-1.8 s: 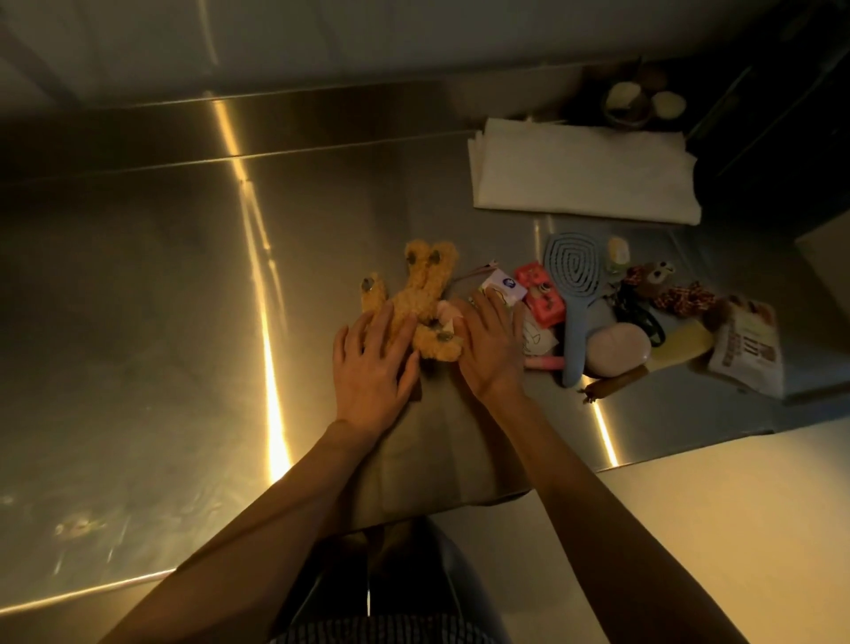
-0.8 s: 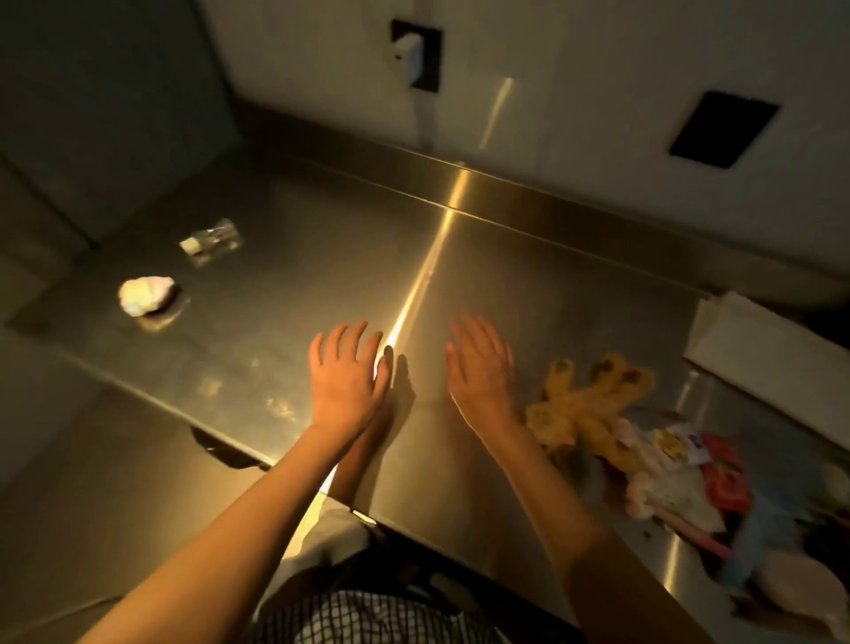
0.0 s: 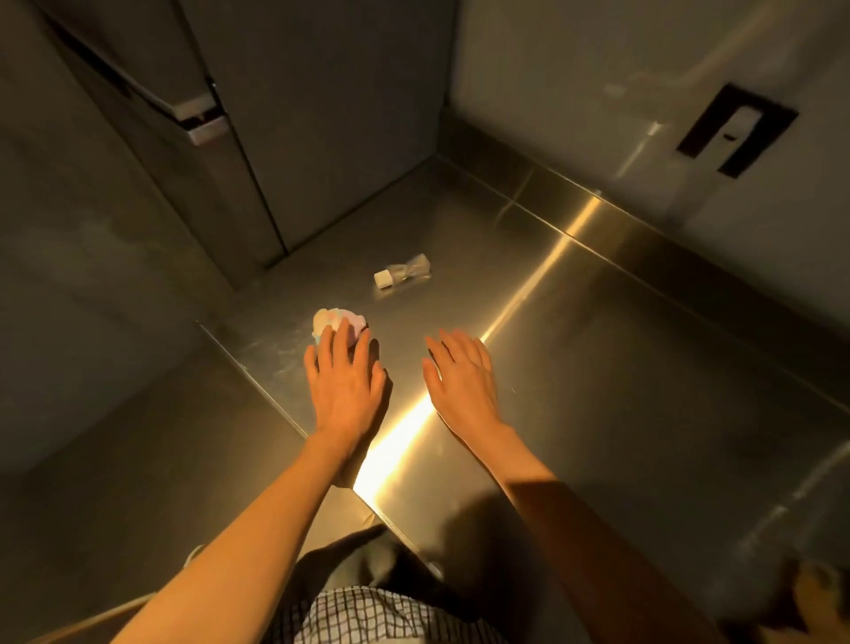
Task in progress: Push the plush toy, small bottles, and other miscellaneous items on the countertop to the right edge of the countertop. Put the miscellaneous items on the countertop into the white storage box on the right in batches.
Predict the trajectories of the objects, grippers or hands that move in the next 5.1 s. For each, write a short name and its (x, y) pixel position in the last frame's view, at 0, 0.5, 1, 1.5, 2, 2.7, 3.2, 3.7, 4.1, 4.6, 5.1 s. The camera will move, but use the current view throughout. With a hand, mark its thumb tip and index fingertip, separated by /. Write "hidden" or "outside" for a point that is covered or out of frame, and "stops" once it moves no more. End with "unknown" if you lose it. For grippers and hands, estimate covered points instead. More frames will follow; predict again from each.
pastel cupcake-shaped toy: (339, 327) (344, 314) (349, 313) (429, 340) (551, 422) (675, 538) (706, 592) (695, 596) stops
small clear bottle with white cap: (402, 272) (402, 272) (419, 288) (519, 364) (617, 479) (751, 604) outside outside outside outside outside
left hand: (377, 359)/(363, 335) (363, 322)/(351, 302) (368, 317)/(360, 302) (446, 351)/(440, 334) (568, 440)/(565, 418) (699, 576)/(684, 532) (733, 635)/(713, 581) (752, 626)/(731, 575) outside outside outside
right hand: (427, 357)/(430, 339) (382, 278)/(392, 254) (392, 293)/(399, 275) (493, 352)/(502, 342) (589, 465)/(603, 450) (734, 587)/(746, 572) (752, 632)/(761, 601) outside/(790, 618) outside outside outside

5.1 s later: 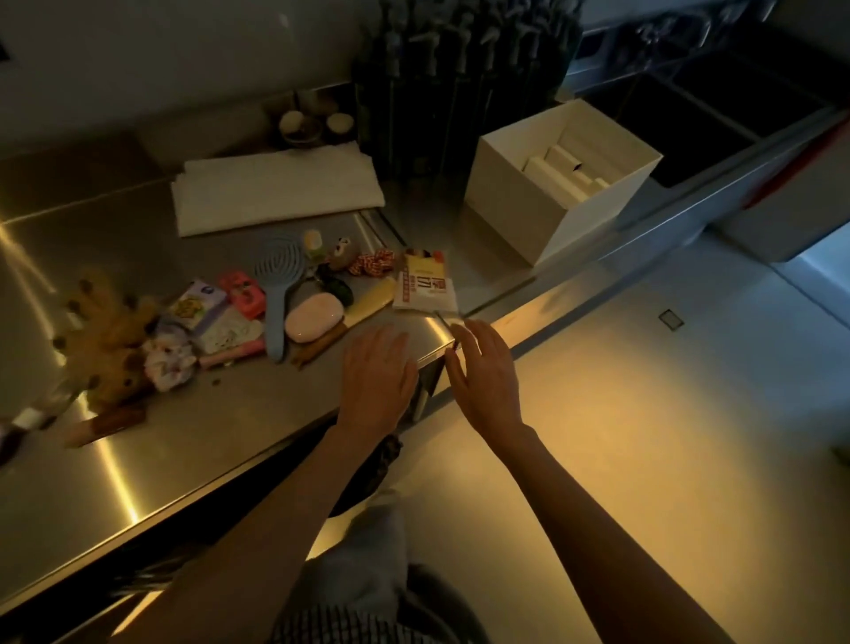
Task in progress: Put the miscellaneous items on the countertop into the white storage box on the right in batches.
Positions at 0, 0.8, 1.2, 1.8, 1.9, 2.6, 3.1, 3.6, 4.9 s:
white and yellow snack packet: (425, 281) (425, 281) (425, 281) (424, 291) (423, 293) (436, 286) (431, 256) (423, 219) (602, 114)
small doll charm with red checked cloth: (361, 259) (361, 259) (361, 259) (361, 259) (361, 259) (361, 259) (367, 264) (366, 265) (540, 180)
left hand: (409, 360)/(403, 342) (374, 262)/(363, 253) (383, 280)/(366, 277) (400, 292)/(379, 292) (399, 292)/(377, 292) (384, 280)/(370, 259) (362, 260)/(336, 242) (361, 256)/(348, 243) (562, 146)/(549, 136)
right hand: (449, 349)/(457, 327) (413, 247)/(413, 229) (412, 256)/(395, 229) (446, 291)/(389, 266) (444, 292)/(390, 266) (454, 293)/(424, 260) (442, 271)/(436, 235) (430, 232)/(430, 195) (618, 129)/(627, 87)

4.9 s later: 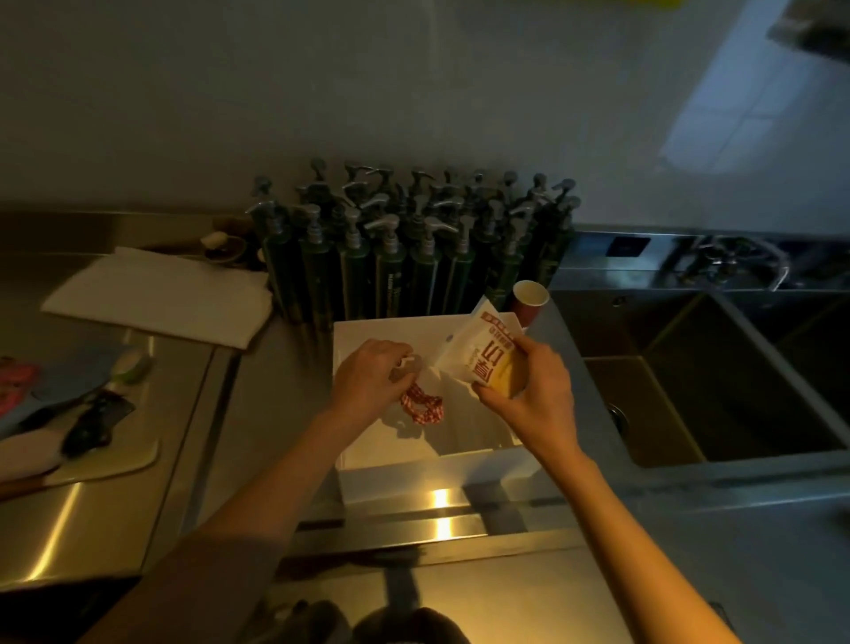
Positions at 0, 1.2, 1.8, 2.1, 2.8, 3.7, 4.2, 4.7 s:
white and yellow snack packet: (483, 352) (411, 410) stops
small doll charm with red checked cloth: (416, 393) (434, 379) stops
pink oval case: (27, 454) (27, 454) (27, 454) (27, 454) (36, 451) outside outside outside
cream comb with brown handle: (73, 471) (73, 471) (73, 471) (73, 471) (73, 471) (72, 469) (58, 470) (9, 405)
left hand: (414, 371)/(411, 351) (146, 435)/(125, 408) (9, 495)/outside (9, 482)/outside (53, 471)/(45, 423) outside outside outside
right hand: (473, 385)/(510, 333) (223, 393)/(233, 354) (94, 455)/(122, 426) (72, 471)/(89, 435) (66, 483)/(91, 442) outside/(11, 474) outside outside/(2, 392)

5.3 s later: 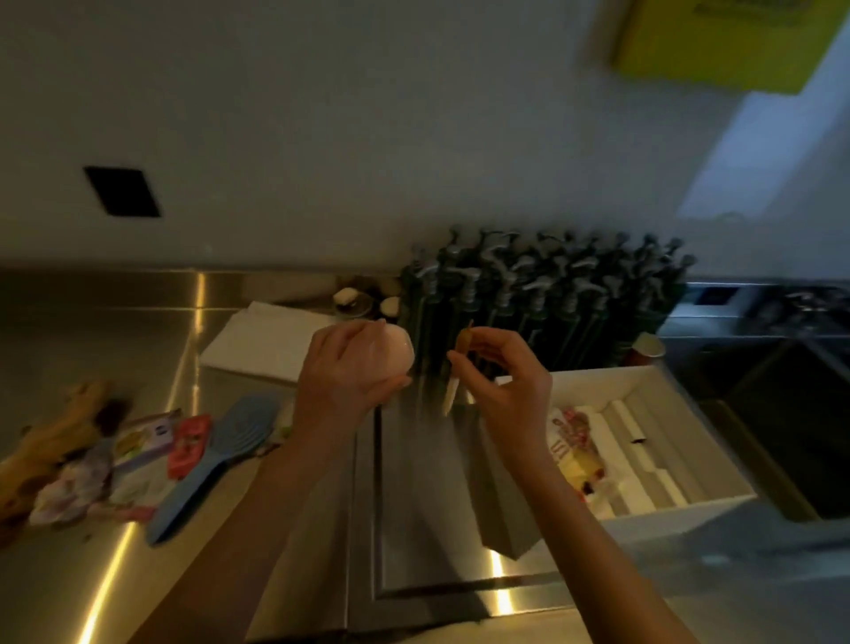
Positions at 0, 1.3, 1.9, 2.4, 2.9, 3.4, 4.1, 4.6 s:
pink oval case: (385, 351) (567, 418) (536, 420) stops
cream comb with brown handle: (456, 376) (669, 420) (604, 392) (572, 419) stops
left hand: (409, 371)/(374, 321) (590, 435)/(576, 401) (568, 384)/(553, 363) (513, 415)/(492, 394) (522, 414)/(505, 392) (387, 459)/(370, 440) (216, 501)/(200, 481) (196, 513)/(182, 490)
right hand: (454, 355)/(468, 332) (691, 416)/(693, 401) (616, 386)/(613, 372) (525, 434)/(519, 422) (553, 401)/(545, 382) (463, 411)/(450, 392) (272, 455)/(272, 431) (256, 501)/(261, 462)

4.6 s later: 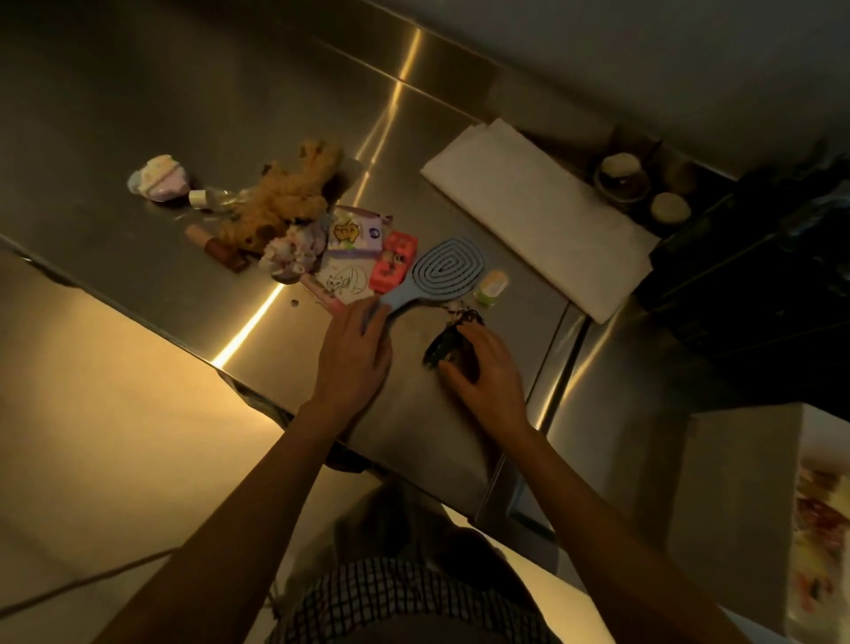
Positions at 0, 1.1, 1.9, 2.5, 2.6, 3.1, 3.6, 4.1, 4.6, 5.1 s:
blue hairbrush: (425, 281) (429, 279) (438, 269) (447, 258) (456, 253) (644, 254) outside outside outside (841, 487)
dark figure keychain with keys: (452, 340) (458, 326) (501, 313) (506, 305) (516, 302) (705, 334) outside outside outside outside
pink lip gloss tube: (323, 295) (323, 295) (301, 320) (249, 359) (241, 364) hidden hidden hidden hidden hidden
left hand: (387, 336)/(381, 306) (390, 327)/(388, 295) (415, 295)/(403, 267) (435, 270)/(429, 247) (451, 259)/(445, 234) (667, 273)/(685, 212) outside outside outside outside
right hand: (444, 361)/(459, 323) (450, 338)/(461, 320) (505, 327)/(517, 311) (514, 320)/(524, 303) (521, 319)/(534, 303) (732, 360)/(753, 339) outside outside outside outside

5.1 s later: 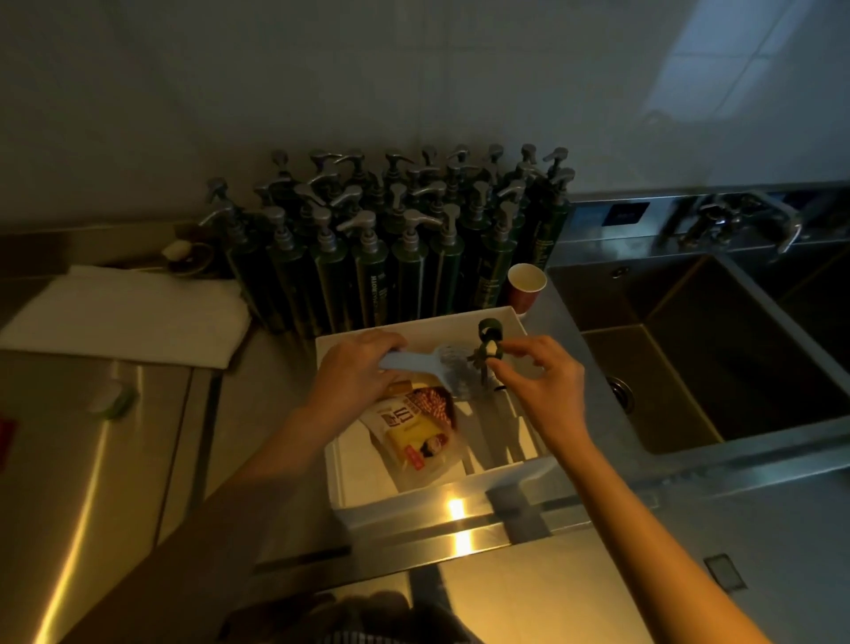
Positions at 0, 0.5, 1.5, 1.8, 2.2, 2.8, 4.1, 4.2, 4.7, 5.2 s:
blue hairbrush: (436, 365) (441, 378) (453, 383) stops
dark figure keychain with keys: (489, 345) (494, 359) (454, 370) (443, 373) stops
small red packet: outside outside outside outside outside outside (63, 392) (75, 373) (230, 298) (428, 339)
small clear and green container: (113, 400) (113, 400) (113, 400) (113, 400) (113, 400) (111, 407) (153, 381) (159, 367) (309, 303) (499, 354)
left hand: (407, 374)/(403, 344) (392, 373)/(399, 349) (307, 368)/(292, 345) (167, 417)/(148, 391) outside outside (53, 406)/(39, 379) (64, 390)/(51, 360) (225, 310)/(215, 276) (430, 351)/(426, 318)
right hand: (494, 362)/(499, 345) (495, 375)/(502, 359) (366, 350)/(375, 317) (257, 379)/(269, 345) (85, 444)/(115, 421) (56, 424)/(81, 382) (100, 399)/(120, 349) (107, 385)/(127, 335) (259, 313)/(287, 262) (468, 359)/(508, 318)

